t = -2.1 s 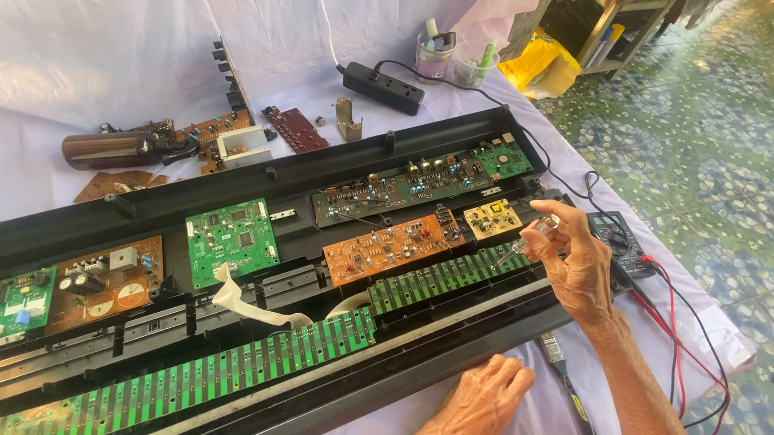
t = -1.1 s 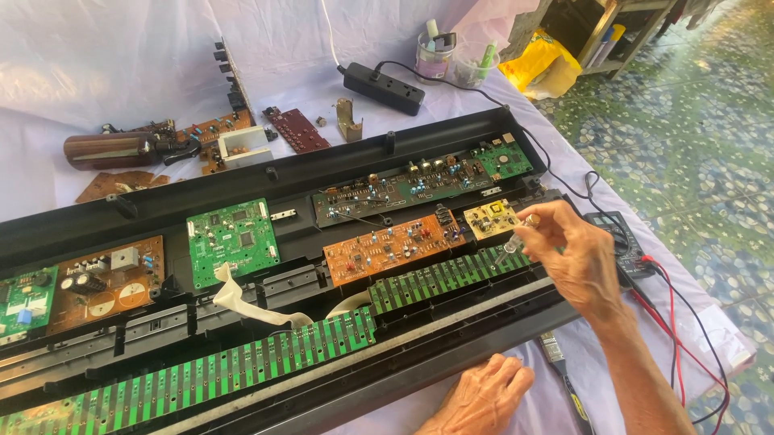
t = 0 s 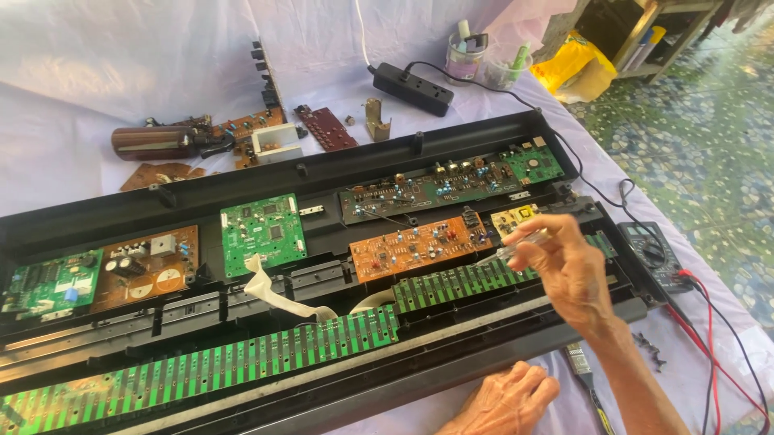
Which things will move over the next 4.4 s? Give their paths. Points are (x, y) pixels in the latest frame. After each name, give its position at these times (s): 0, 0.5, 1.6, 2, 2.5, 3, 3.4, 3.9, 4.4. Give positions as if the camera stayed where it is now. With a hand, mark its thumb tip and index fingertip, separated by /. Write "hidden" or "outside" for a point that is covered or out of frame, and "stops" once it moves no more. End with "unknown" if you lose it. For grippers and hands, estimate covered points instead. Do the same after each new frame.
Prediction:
clear-handled tester screwdriver: (510, 250) (483, 257) (622, 283) (676, 350) (679, 361) (551, 313) (424, 290) (404, 285) (444, 269)
right hand: (520, 245)/(522, 233) (499, 252)/(494, 243) (606, 288)/(597, 262) (660, 351)/(663, 349) (662, 367)/(676, 368) (543, 325)/(542, 323) (417, 302)/(428, 299) (404, 299)/(425, 293) (422, 264)/(421, 270)

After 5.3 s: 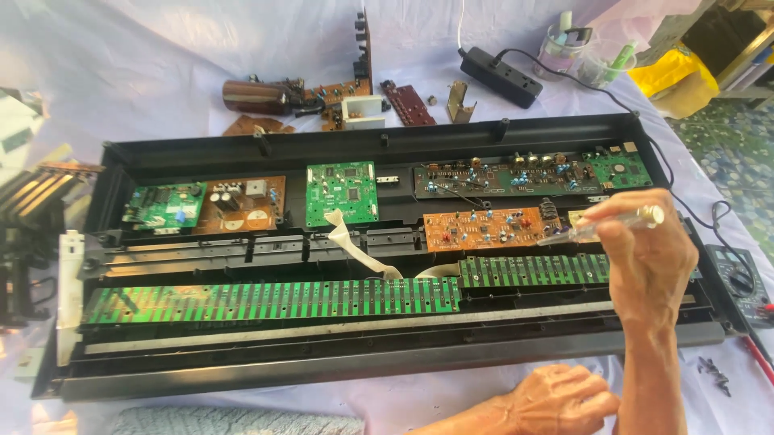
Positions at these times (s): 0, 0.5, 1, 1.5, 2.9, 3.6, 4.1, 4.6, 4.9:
clear-handled tester screwdriver: (597, 226) (584, 268) (556, 276) (544, 288) (534, 285) (529, 272) (520, 274) (529, 277) (526, 280)
left hand: (603, 404)/(600, 408) (518, 326)/(502, 276) (486, 311)/(470, 275) (482, 312)/(470, 282) (480, 311)/(471, 282) (474, 308)/(467, 278) (479, 313)/(470, 284) stops
right hand: (606, 219)/(593, 219) (594, 251)/(580, 255) (569, 266)/(556, 268) (555, 274)/(543, 279) (535, 280)/(542, 252) (529, 248)/(512, 234) (522, 256)/(506, 229) (522, 257)/(520, 246) (528, 255)/(513, 243)

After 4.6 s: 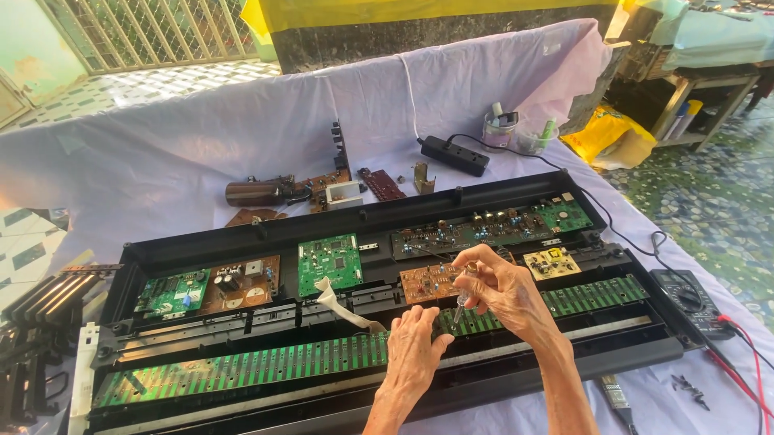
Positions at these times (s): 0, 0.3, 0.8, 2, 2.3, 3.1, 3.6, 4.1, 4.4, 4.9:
right hand: (455, 278)/(454, 271) (459, 276)/(449, 269) (443, 288)/(453, 277) (447, 281)/(457, 276) (442, 283)/(450, 275) (448, 285)/(448, 279) (451, 279)/(454, 275) (451, 281)/(461, 277) (468, 269)/(475, 265) (461, 269)/(467, 266)

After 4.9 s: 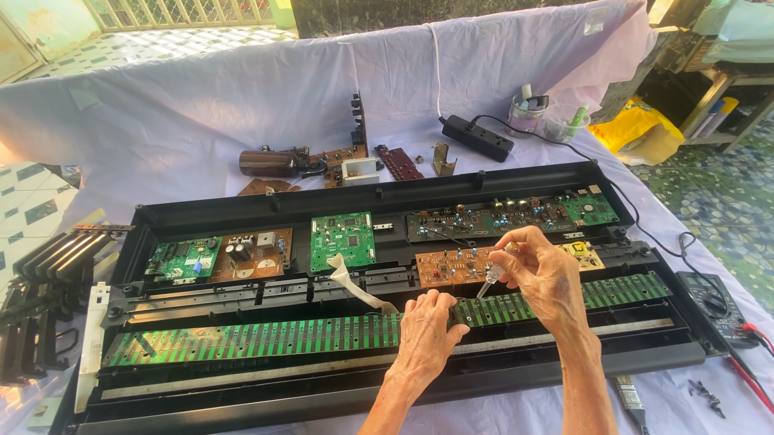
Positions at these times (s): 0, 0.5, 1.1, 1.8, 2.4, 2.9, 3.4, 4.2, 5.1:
clear-handled tester screwdriver: (495, 273) (477, 275) (530, 272) (529, 267) (614, 282) (612, 282) (611, 281) (604, 285) (610, 272)
right hand: (490, 254)/(496, 253) (472, 259)/(480, 255) (517, 257)/(525, 251) (526, 250)/(532, 246) (611, 267)/(619, 260) (609, 266)/(618, 260) (611, 268)/(619, 260) (598, 276)/(604, 261) (621, 254)/(620, 245)

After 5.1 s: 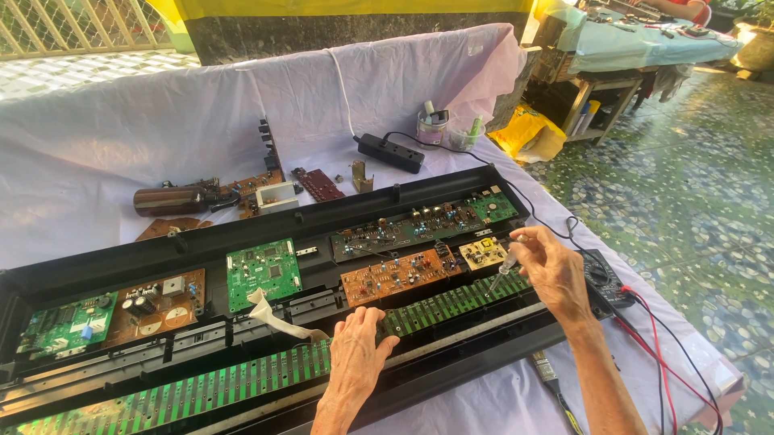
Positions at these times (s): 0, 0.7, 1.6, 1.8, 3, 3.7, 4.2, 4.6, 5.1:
clear-handled tester screwdriver: (507, 265) (505, 263) (502, 263) (503, 262) (507, 267) (501, 265) (499, 268) (503, 268) (449, 297)
right hand: (512, 247)/(511, 239) (506, 243)/(501, 231) (507, 247)/(497, 235) (505, 248)/(499, 239) (503, 255)/(514, 254) (506, 251)/(496, 240) (504, 255)/(493, 245) (505, 251)/(502, 241) (463, 281)/(464, 269)

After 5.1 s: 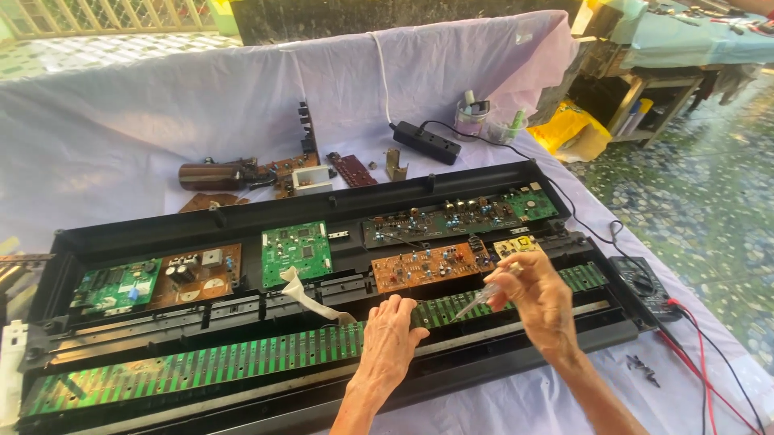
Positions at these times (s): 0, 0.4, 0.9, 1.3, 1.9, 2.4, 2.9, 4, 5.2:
clear-handled tester screwdriver: (486, 292) (449, 295) (446, 297) (444, 297) (427, 293) (448, 281) (446, 281) (431, 289) (431, 285)
left hand: (425, 333)/(415, 310) (425, 333)/(414, 314) (426, 335)/(413, 314) (426, 334)/(413, 315) (426, 336)/(410, 320) (420, 339)/(403, 321) (420, 338)/(404, 319) (426, 335)/(413, 313) (426, 335)/(412, 316)
right hand: (502, 277)/(504, 265) (457, 284)/(459, 274) (455, 284)/(458, 276) (449, 287)/(449, 277) (426, 272)/(424, 269) (446, 260)/(448, 256) (447, 261)/(446, 255) (426, 272)/(434, 272) (427, 269)/(419, 257)

